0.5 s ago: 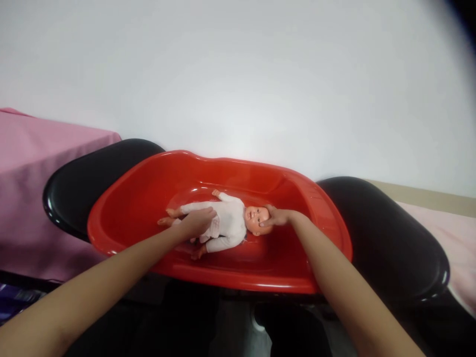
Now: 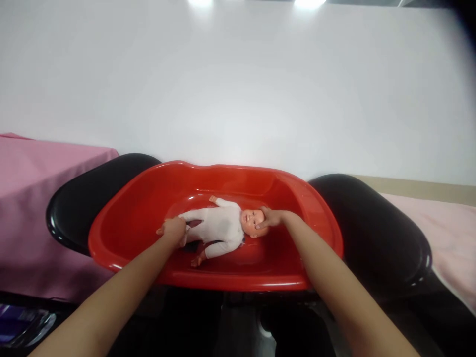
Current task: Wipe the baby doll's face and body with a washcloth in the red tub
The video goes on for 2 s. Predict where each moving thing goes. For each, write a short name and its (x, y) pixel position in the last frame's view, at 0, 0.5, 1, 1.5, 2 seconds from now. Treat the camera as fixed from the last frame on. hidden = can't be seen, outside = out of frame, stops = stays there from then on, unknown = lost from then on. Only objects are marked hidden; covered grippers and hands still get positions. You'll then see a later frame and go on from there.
small white washcloth: (182, 235) (190, 225) (198, 215) (237, 204) (217, 202)

